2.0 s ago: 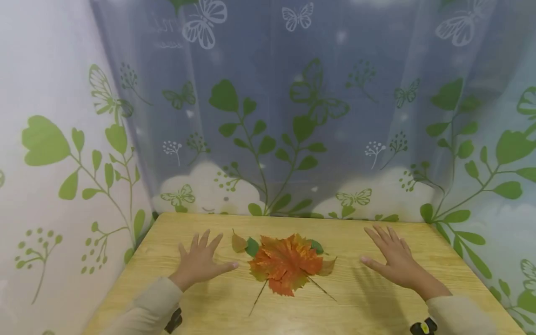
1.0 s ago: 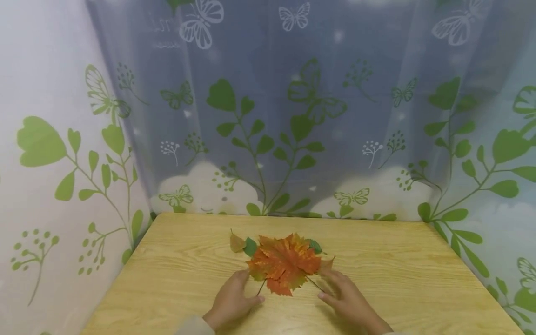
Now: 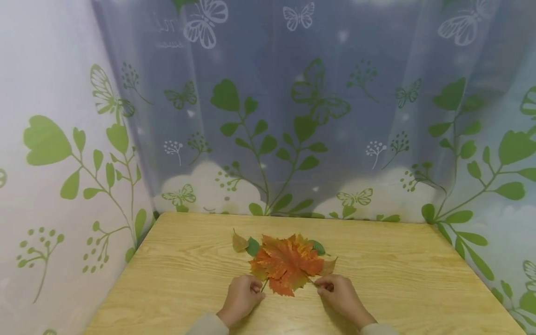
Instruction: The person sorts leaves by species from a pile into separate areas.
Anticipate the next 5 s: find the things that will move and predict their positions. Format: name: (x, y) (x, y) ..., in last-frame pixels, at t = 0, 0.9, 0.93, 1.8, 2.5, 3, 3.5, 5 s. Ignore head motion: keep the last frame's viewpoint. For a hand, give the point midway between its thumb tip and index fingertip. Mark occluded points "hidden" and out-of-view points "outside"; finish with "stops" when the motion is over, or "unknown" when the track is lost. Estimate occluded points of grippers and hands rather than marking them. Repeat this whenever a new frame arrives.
large orange maple leaf: (291, 258) (289, 258) (289, 258) (288, 257) (288, 257) (287, 255) (300, 243) (387, 257)
large orange maple leaf: (276, 274) (275, 274) (275, 274) (274, 272) (274, 272) (274, 272) (274, 267) (279, 262)
right hand: (314, 282) (313, 281) (313, 281) (314, 280) (314, 281) (315, 282) (326, 266) (397, 285)

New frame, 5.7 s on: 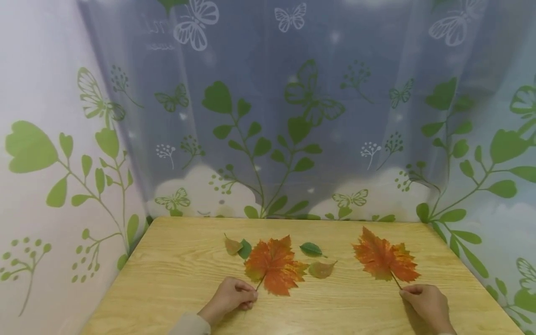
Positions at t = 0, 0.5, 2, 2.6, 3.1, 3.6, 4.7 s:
large orange maple leaf: (384, 257) (384, 257) (394, 259) stops
large orange maple leaf: (275, 265) (280, 250) (356, 253) stops
left hand: (259, 288) (264, 274) (364, 289) (371, 292) (386, 294) (385, 302) (368, 287)

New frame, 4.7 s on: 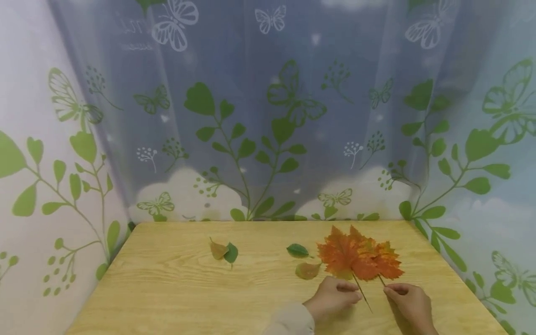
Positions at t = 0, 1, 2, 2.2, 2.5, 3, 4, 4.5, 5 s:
left hand: (353, 285) (227, 245) (223, 250) stops
right hand: (379, 282) (380, 281) (378, 281) (378, 281) (378, 281) (379, 275) (307, 263) stops

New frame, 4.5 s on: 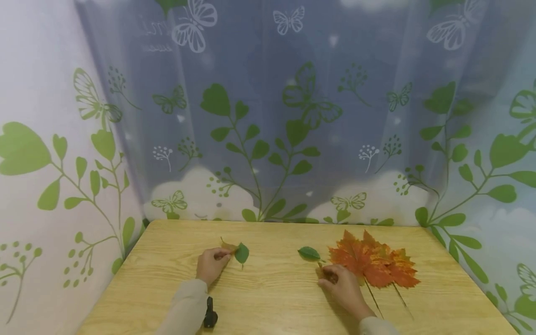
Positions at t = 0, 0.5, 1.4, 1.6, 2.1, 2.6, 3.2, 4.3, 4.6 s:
small orange oval leaf: (229, 247) (229, 247) (229, 248) (233, 247) (234, 241) (226, 248) (221, 258) (201, 280) (203, 281)
left hand: (233, 249) (233, 250) (232, 249) (232, 246) (232, 238) (224, 241) (216, 246) (203, 264) (206, 264)

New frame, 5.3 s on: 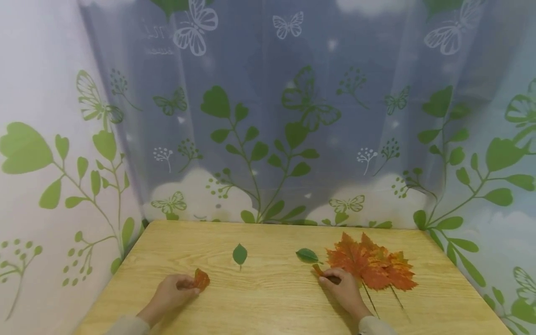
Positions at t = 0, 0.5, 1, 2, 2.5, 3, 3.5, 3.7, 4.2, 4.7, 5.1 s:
small orange oval leaf: (317, 270) (318, 270) (318, 257) (263, 266) (238, 267) (217, 276) (210, 280) (209, 279) (214, 280) (205, 282) (205, 283)
right hand: (317, 270) (317, 270) (319, 255) (269, 260) (246, 262) (226, 271) (221, 277) (220, 277) (222, 273) (213, 282) (210, 282)

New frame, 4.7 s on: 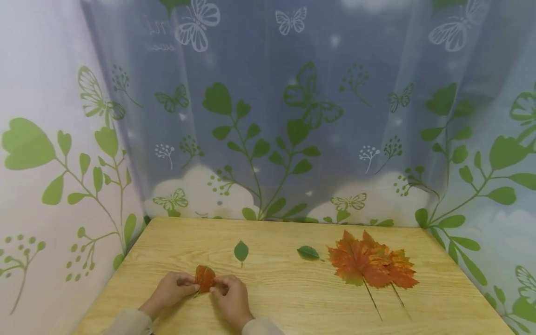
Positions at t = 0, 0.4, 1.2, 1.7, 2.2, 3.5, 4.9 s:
left hand: (202, 280) (202, 279) (202, 278) (202, 279) (202, 280) (202, 279) (235, 240)
right hand: (214, 278) (212, 279) (217, 274) (222, 267) (283, 238) (315, 252) (315, 253)

